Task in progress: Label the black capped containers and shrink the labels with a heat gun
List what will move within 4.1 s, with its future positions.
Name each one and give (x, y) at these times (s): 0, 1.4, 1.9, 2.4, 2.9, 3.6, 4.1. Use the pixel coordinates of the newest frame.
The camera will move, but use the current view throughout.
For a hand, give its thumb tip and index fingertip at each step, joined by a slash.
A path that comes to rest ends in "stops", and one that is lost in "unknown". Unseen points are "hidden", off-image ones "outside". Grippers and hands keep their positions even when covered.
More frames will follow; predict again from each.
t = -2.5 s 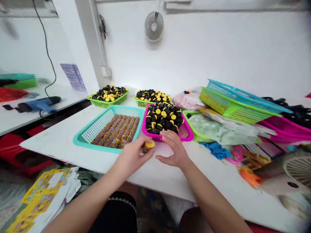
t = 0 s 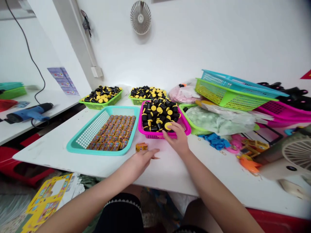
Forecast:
black container with yellow cap: (169, 127) (170, 128) (162, 131) (162, 131) (156, 136) (155, 141) (156, 137)
orange printed label sleeve: (155, 158) (165, 133) (158, 134) (162, 136) (156, 139) (155, 144) (156, 141)
left hand: (147, 158)/(159, 152) (160, 133)/(163, 128) (164, 136)/(158, 128) (163, 136)/(156, 124) (165, 141)/(161, 123) (165, 150)/(165, 128) (163, 143)/(160, 124)
right hand: (166, 132)/(168, 127) (175, 126)/(179, 128) (167, 134)/(168, 132) (160, 141)/(163, 129) (158, 145)/(156, 135) (156, 151)/(155, 142) (158, 146)/(155, 139)

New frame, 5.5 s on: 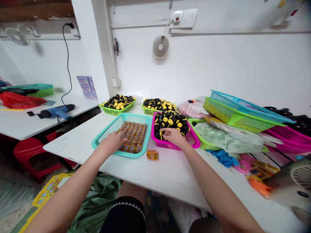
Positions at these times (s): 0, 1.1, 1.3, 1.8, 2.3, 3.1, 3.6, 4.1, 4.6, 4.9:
black container with yellow cap: hidden (168, 133) (183, 135) (192, 135) (187, 136) (183, 139) (181, 139) (179, 143) (174, 140) (172, 144)
orange printed label sleeve: hidden hidden (168, 167) (172, 145) (176, 144) (174, 142) (172, 140) (172, 146) (173, 143) (171, 146)
left hand: (125, 137)/(125, 132) (151, 165)/(163, 156) (169, 167)/(171, 170) (175, 141)/(174, 140) (178, 143)/(172, 145) (175, 142)/(178, 143) (177, 144)/(172, 135) (180, 149)/(175, 138) (176, 141)/(166, 130) (179, 149)/(171, 134)
right hand: (162, 136)/(160, 131) (165, 137)/(165, 130) (179, 136)/(182, 130) (187, 136)/(193, 131) (187, 138)/(191, 132) (185, 140)/(184, 136) (179, 143)/(179, 136) (182, 146)/(178, 139) (173, 154)/(172, 136) (172, 152)/(172, 142)

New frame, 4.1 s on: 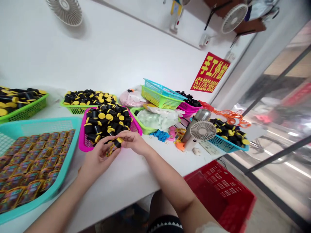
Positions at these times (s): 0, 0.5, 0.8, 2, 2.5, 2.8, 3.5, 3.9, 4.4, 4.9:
black container with yellow cap: (118, 142) (110, 142) (109, 148) outside hidden hidden hidden hidden hidden hidden
black container with yellow cap: hidden hidden hidden hidden (104, 131) (125, 128) (121, 132) (124, 129) (125, 131) (118, 137)
orange printed label sleeve: (110, 150) (109, 146) (108, 151) outside hidden hidden hidden hidden hidden hidden
orange printed label sleeve: hidden hidden hidden hidden hidden hidden (101, 178) (112, 171) (116, 143) (115, 143)
left hand: (120, 150)/(115, 138) (112, 143)/(100, 131) (119, 150)/(107, 134) outside outside (27, 181)/(39, 170) (96, 196)/(110, 181) (108, 172)/(117, 161) (112, 148)/(110, 133) (113, 148)/(106, 131)
right hand: (121, 145)/(116, 138) (110, 162)/(106, 137) (112, 157)/(105, 147) (113, 139)/(110, 135) (99, 134)/(99, 128) (123, 133)/(125, 124) (122, 136)/(122, 129) (123, 133)/(125, 123) (127, 130)/(126, 124) (118, 141)/(116, 133)

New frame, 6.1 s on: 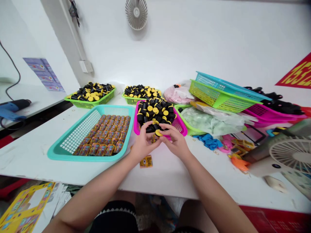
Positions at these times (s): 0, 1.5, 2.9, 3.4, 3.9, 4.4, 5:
black container with yellow cap: (158, 133) (153, 142) hidden hidden hidden hidden hidden
black container with yellow cap: hidden hidden (156, 122) (180, 128) (168, 133) (171, 132) (170, 131)
orange printed label sleeve: (155, 138) (153, 146) hidden hidden hidden hidden hidden
orange printed label sleeve: hidden hidden (146, 161) (147, 170) (149, 180) (154, 159) (159, 138)
left hand: (162, 139)/(152, 123) (161, 148)/(155, 131) (78, 149)/(82, 147) (150, 171)/(153, 161) (145, 195)/(155, 184) (149, 161)/(156, 158) (154, 141)/(154, 124)
right hand: (161, 138)/(160, 134) (155, 149)/(153, 144) (152, 122)/(151, 116) (174, 131)/(178, 125) (166, 137)/(166, 131) (166, 136)/(168, 131) (175, 129)/(171, 124)

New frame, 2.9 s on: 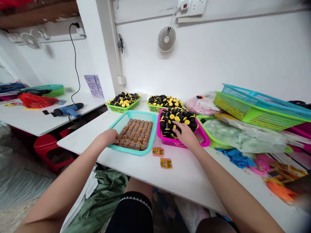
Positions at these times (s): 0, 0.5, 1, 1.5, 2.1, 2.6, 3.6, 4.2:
black container with yellow cap: (177, 129) (202, 137) (190, 140) (192, 139) (192, 138) (188, 140) (188, 149) (179, 144)
orange printed label sleeve: (166, 163) (167, 171) (168, 179) (174, 162) (180, 144) (181, 145) (183, 149) (177, 147)
left hand: (116, 141)/(117, 141) (171, 170)/(174, 163) (166, 190)/(175, 184) (171, 161)/(177, 160) (175, 145)/(176, 130) (177, 146)/(175, 130) (187, 152)/(172, 130) (187, 151)/(178, 133)
right hand: (174, 128)/(173, 123) (196, 139)/(201, 133) (187, 143)/(188, 138) (188, 142)/(190, 138) (197, 137)/(193, 131) (192, 139)/(188, 134) (191, 151)/(186, 145) (178, 152)/(178, 141)

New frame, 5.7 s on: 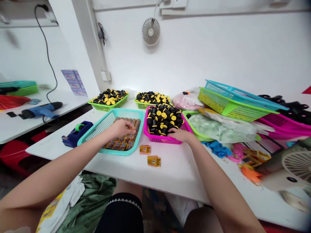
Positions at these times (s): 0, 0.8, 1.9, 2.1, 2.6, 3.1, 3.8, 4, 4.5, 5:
black container with yellow cap: hidden hidden (180, 129) (180, 129) (181, 129) (173, 136) (172, 140) (166, 135) (162, 139) (161, 141)
orange printed label sleeve: (154, 161) (154, 161) (157, 163) (158, 163) (167, 136) (166, 138) (165, 142) (163, 137) (161, 142) (160, 145)
left hand: (135, 132)/(134, 130) (140, 137)/(145, 136) (151, 165)/(158, 165) (156, 163)/(160, 167) (165, 135)/(168, 133) (163, 136)/(166, 133) (170, 144)/(170, 138) (168, 138)/(163, 127) (170, 144)/(164, 134) (167, 147)/(162, 130)
right hand: (168, 135)/(169, 132) (168, 136)/(171, 133) (179, 132)/(180, 126) (179, 132)/(182, 126) (181, 132)/(184, 126) (176, 136)/(175, 131) (174, 144)/(172, 135) (167, 145)/(168, 135) (163, 149)/(163, 138) (161, 151)/(160, 141)

